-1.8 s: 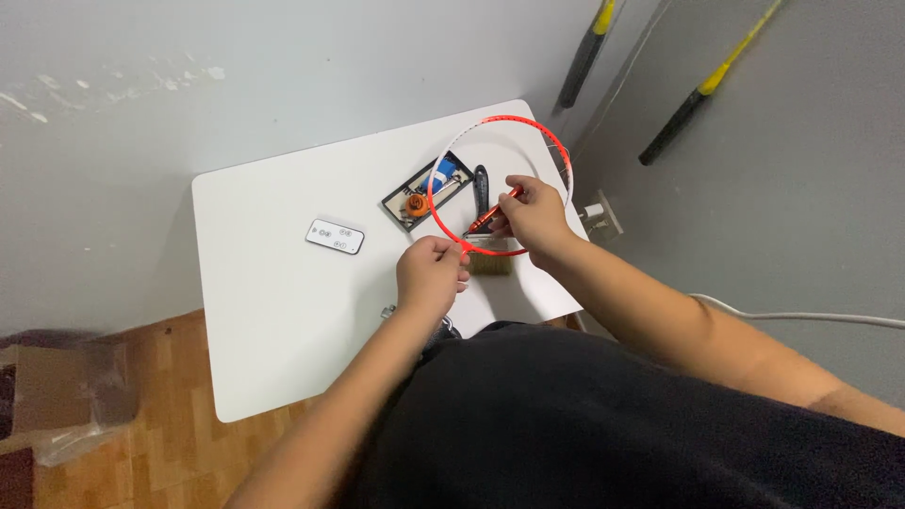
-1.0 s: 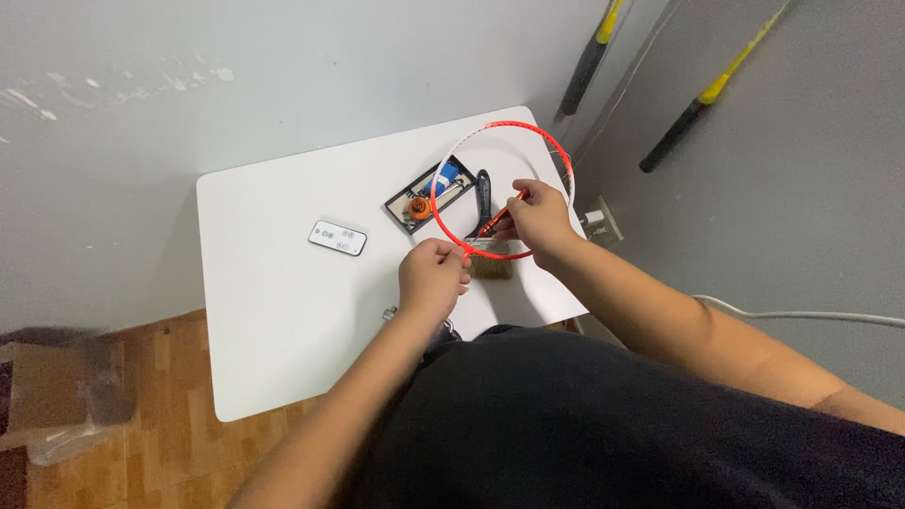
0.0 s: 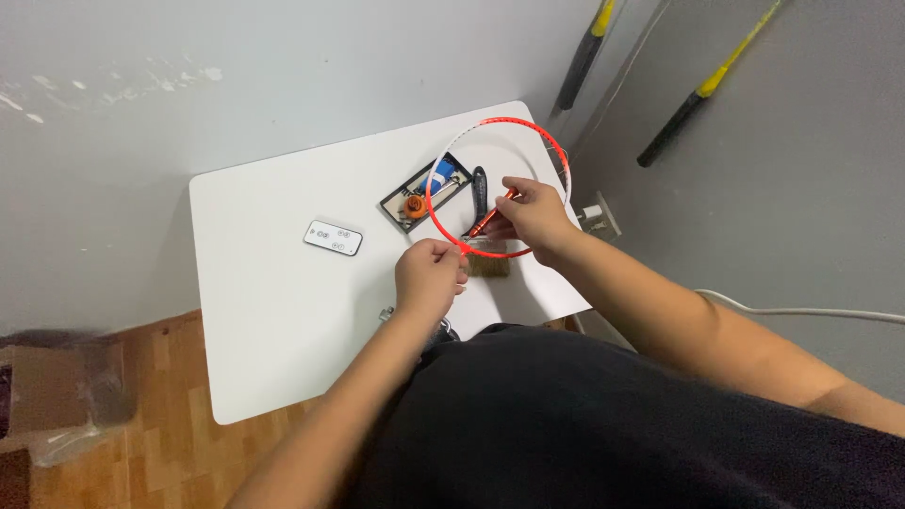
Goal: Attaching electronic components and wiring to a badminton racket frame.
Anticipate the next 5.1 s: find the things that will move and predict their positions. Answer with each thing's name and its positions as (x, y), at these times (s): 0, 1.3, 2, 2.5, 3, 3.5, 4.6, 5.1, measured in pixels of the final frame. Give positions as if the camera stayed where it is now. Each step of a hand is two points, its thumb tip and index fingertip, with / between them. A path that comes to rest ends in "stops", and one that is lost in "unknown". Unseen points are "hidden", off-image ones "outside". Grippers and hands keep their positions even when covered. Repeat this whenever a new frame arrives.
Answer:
red precision screwdriver: (489, 215) (491, 220) (509, 216) stops
right hand: (499, 197)/(501, 182) (497, 189)/(498, 213) (512, 202)/(515, 188) stops

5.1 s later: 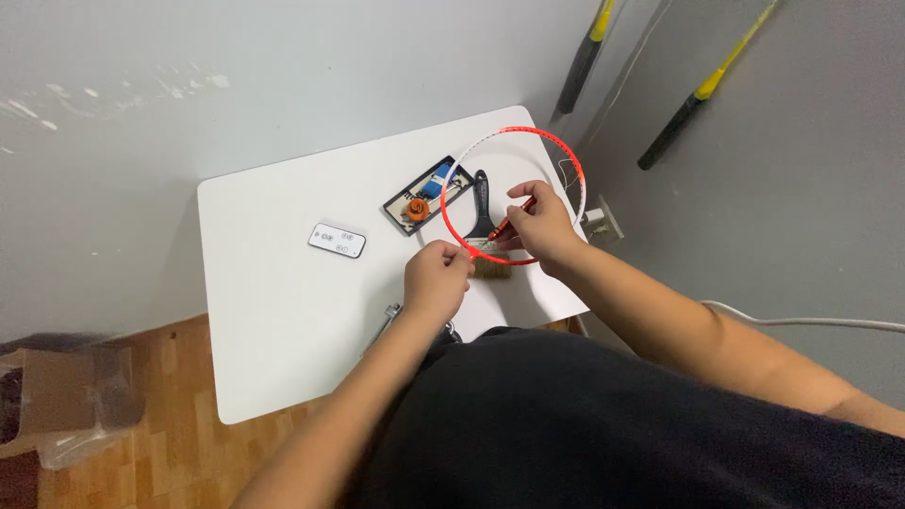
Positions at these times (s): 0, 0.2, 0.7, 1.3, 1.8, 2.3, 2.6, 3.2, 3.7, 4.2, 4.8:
red precision screwdriver: (508, 221) (506, 221) (508, 221) (509, 221) (511, 221) (507, 214) (492, 210) (481, 219) (489, 226) stops
left hand: (466, 251)/(465, 260) (466, 251)/(466, 258) (467, 252)/(466, 260) (466, 253)/(466, 260) (466, 253)/(467, 260) (478, 259)/(464, 259) (473, 258)/(459, 258) (476, 261)/(461, 263) (478, 270)/(464, 270) stops
right hand: (510, 207)/(511, 196) (508, 207)/(510, 195) (513, 209)/(514, 196) (513, 207)/(514, 196) (514, 209)/(515, 195) (502, 203)/(520, 181) (493, 201)/(497, 176) (484, 210)/(478, 186) (487, 226)/(482, 195) (481, 227)/(487, 187) (492, 241)/(501, 185)

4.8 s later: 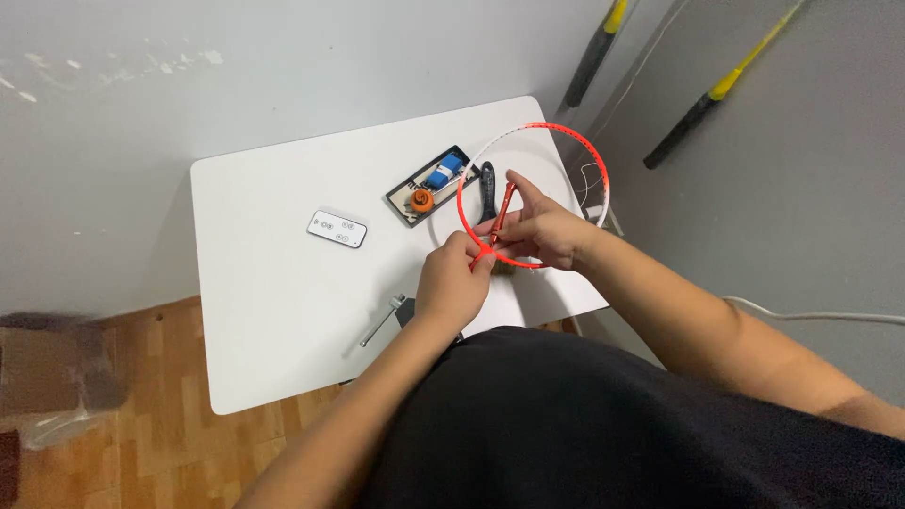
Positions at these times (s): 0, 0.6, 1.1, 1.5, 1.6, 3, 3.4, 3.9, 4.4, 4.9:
right hand: (502, 232)/(511, 175) (498, 229)/(483, 223) (486, 236)/(528, 176) (505, 215)/(512, 182) (508, 215)/(512, 182) (506, 210)/(500, 214) (508, 213)/(500, 215) (507, 213)/(514, 217) (514, 210)/(508, 217) (516, 209)/(513, 210)

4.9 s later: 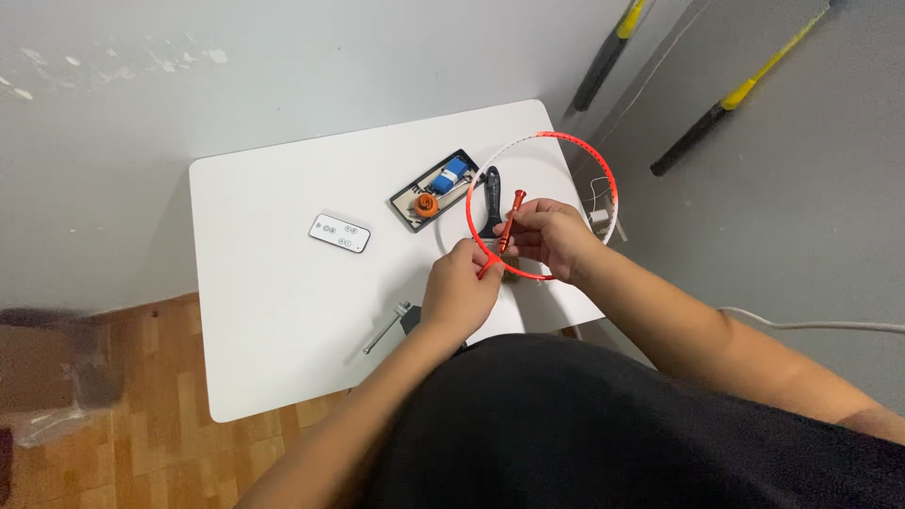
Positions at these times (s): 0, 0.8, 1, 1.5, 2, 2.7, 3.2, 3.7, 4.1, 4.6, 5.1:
right hand: (520, 213)/(517, 214) (519, 212)/(515, 214) (519, 209)/(515, 213) (518, 207)/(515, 211) (520, 203)/(512, 212) (505, 215)/(502, 216) (498, 220)/(498, 226) (496, 224)/(501, 233) (497, 223)/(503, 233) (494, 224)/(501, 234) (490, 228)/(505, 236)

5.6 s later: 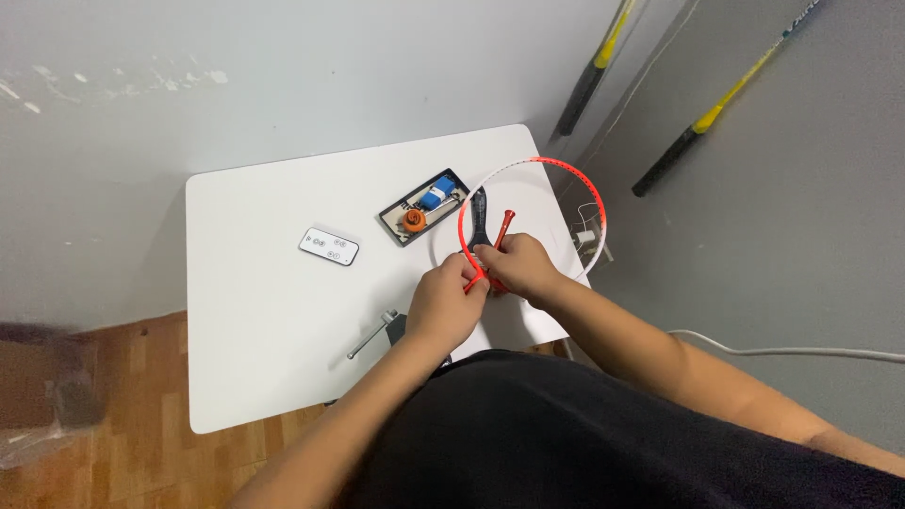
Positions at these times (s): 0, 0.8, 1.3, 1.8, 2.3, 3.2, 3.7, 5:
red precision screwdriver: (499, 239) (502, 239) (503, 238) (504, 237) (504, 239) (512, 234) (507, 255) (537, 194)
right hand: (477, 248)/(484, 269) (486, 251)/(491, 270) (487, 250)/(489, 269) (493, 240)/(486, 248) (499, 236)/(492, 238) (502, 230)/(506, 241) (513, 219)/(510, 232) (538, 194)/(531, 190)

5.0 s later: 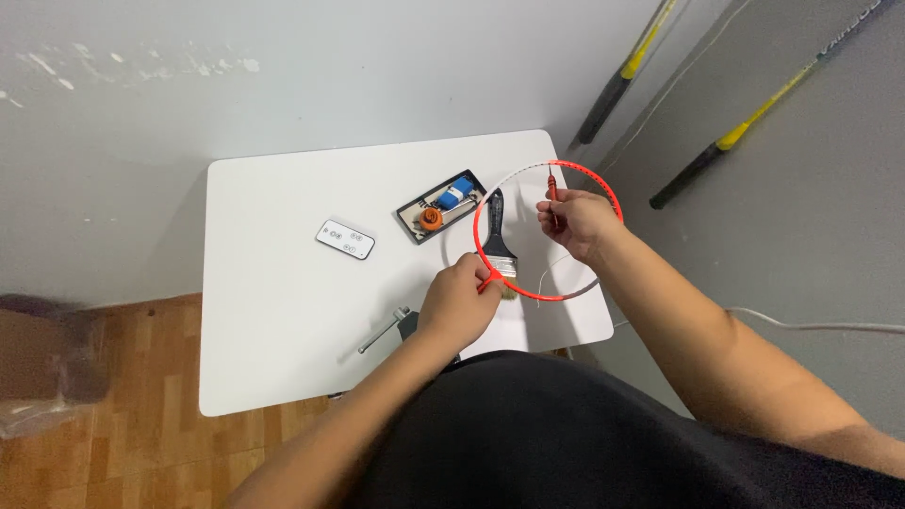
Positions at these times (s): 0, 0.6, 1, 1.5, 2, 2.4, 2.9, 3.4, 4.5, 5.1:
red and white badminton racket frame: (495, 276) (491, 273) (489, 272) (488, 274) (498, 284) (497, 289) (494, 289) (492, 290) (506, 298) (512, 296)
red precision screwdriver: (553, 199) (554, 183) (550, 196) (542, 248) (515, 291) (490, 303) (480, 305) (479, 301) (425, 272) (309, 381)
left hand: (501, 284)/(486, 282) (497, 281)/(481, 280) (496, 281)/(480, 279) (490, 283)/(478, 281) (467, 325)/(456, 324) (461, 335)/(451, 333) (464, 332)/(452, 328) (464, 329)/(455, 334) (468, 343)/(459, 344) (337, 359)/(351, 359)
right hand: (555, 199)/(547, 195) (560, 173)/(551, 181) (558, 185)/(542, 199) (557, 218)/(533, 243) (522, 275)/(512, 291) (498, 284)/(490, 301) (472, 285)/(484, 306) (487, 263)/(488, 286) (443, 258)/(445, 272) (382, 386)/(378, 357)

